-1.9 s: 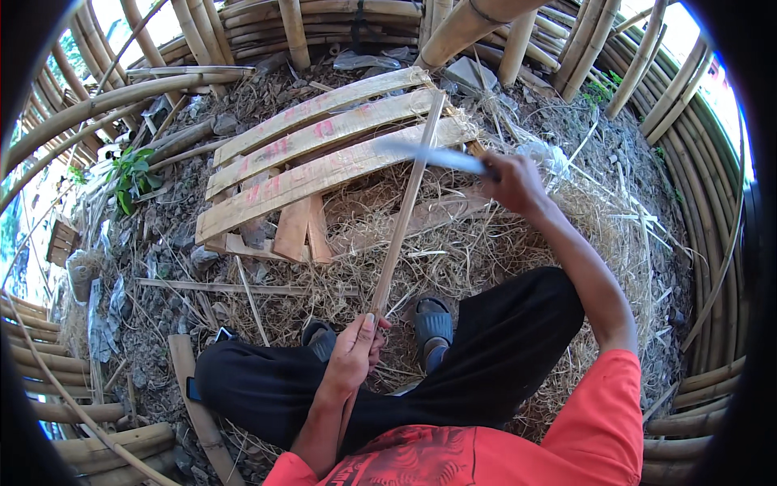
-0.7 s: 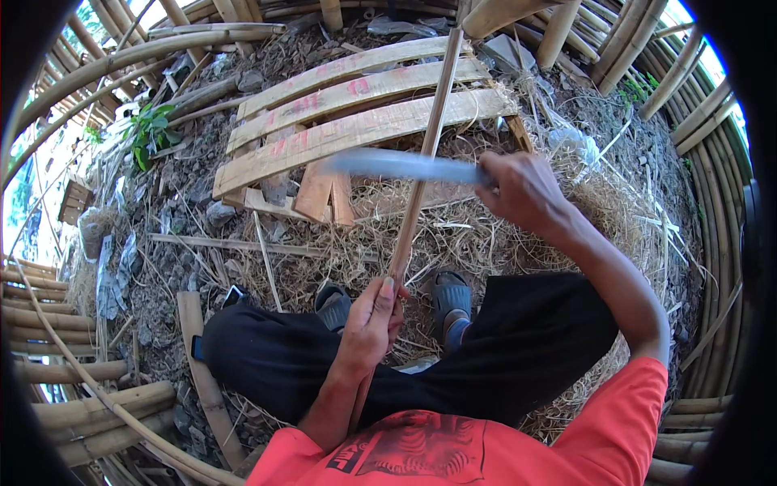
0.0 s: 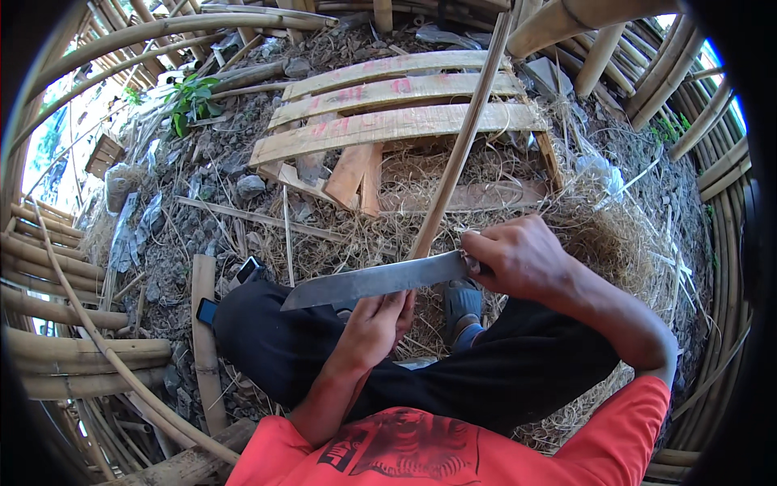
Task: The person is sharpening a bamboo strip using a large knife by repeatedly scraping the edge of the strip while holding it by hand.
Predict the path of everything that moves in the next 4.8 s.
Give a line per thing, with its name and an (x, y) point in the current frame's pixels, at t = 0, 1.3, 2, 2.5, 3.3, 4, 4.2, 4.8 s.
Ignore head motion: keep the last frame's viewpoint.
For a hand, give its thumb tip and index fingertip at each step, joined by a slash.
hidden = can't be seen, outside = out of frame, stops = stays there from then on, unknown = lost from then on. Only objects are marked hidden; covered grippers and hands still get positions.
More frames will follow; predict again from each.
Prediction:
thin bamboo strip: (435, 216) (448, 208) (437, 198) (438, 186) (444, 219) (445, 203) (414, 177) (448, 147)
large knife with black handle: (391, 278) (487, 134) (587, 113) (399, 261) (495, 118) (494, 131) (528, 107) (442, 119)
left hand: (402, 275)/(408, 305) (383, 299)/(381, 322) (376, 294)/(380, 317) (391, 270)/(399, 295) (397, 293)/(402, 314) (391, 291)/(397, 315) (371, 269)/(386, 291) (395, 246)/(408, 266)
right hand: (471, 269)/(477, 246) (540, 162)/(544, 164) (576, 140)/(579, 156) (465, 232)/(468, 225) (534, 152)/(541, 159) (517, 152)/(526, 159) (523, 140)/(532, 157) (469, 183)/(482, 197)

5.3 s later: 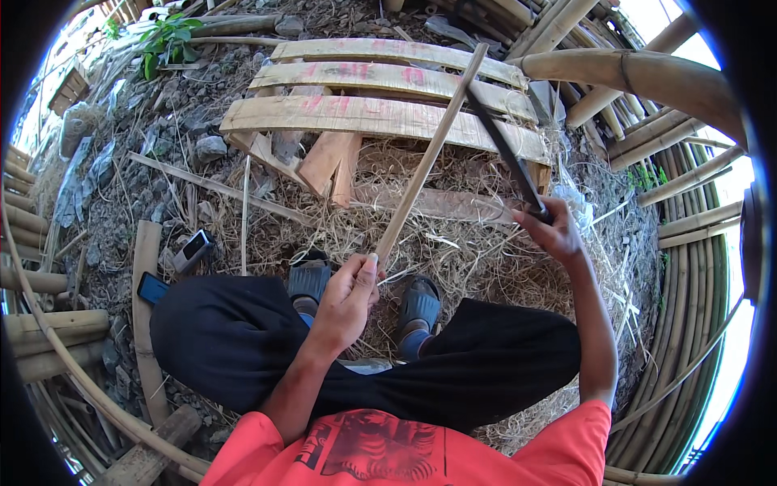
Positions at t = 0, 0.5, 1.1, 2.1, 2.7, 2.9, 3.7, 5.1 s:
thin bamboo strip: (419, 180) (428, 183) (436, 186) (445, 198) (455, 211) (453, 213) (465, 226) (452, 215)
large knife with black handle: (507, 152) (361, 261) (408, 195) (439, 182) (508, 120) (509, 126) (535, 121) (461, 180)
left hand: (374, 256)/(383, 274) (376, 263)/(388, 281) (381, 266)/(386, 289) (387, 278)/(385, 298) (394, 290)/(390, 307) (394, 292)/(389, 306) (402, 302)/(396, 311) (397, 296)/(390, 304)
right hand: (515, 214)/(526, 224) (436, 268)/(445, 256) (475, 209)/(479, 206) (497, 200)/(501, 201) (536, 170)/(539, 176) (527, 178)/(528, 179) (543, 174)/(547, 183) (511, 207)/(517, 211)

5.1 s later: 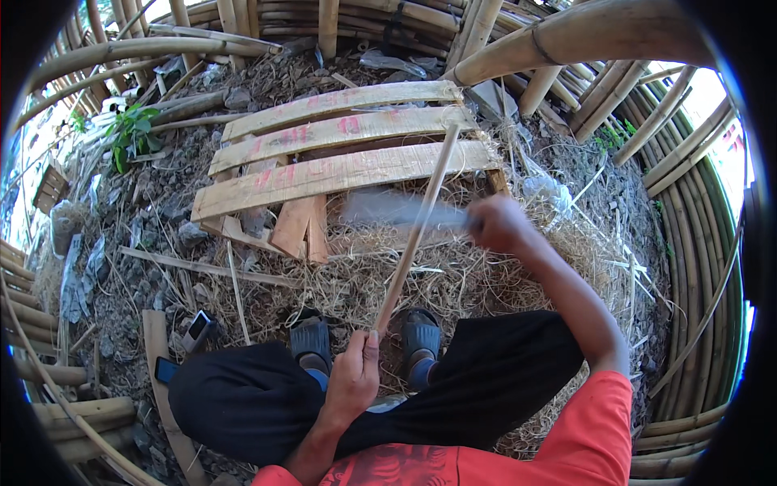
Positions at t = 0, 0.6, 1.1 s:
thin bamboo strip: (409, 249) (386, 231) (384, 227)
large knife with black handle: (415, 211) (450, 201) (349, 302)
left hand: (375, 336)/(373, 344) (362, 322)/(361, 306) (361, 319)/(363, 306)
right hand: (470, 222)/(477, 224) (468, 222)/(474, 220) (413, 292)/(420, 280)

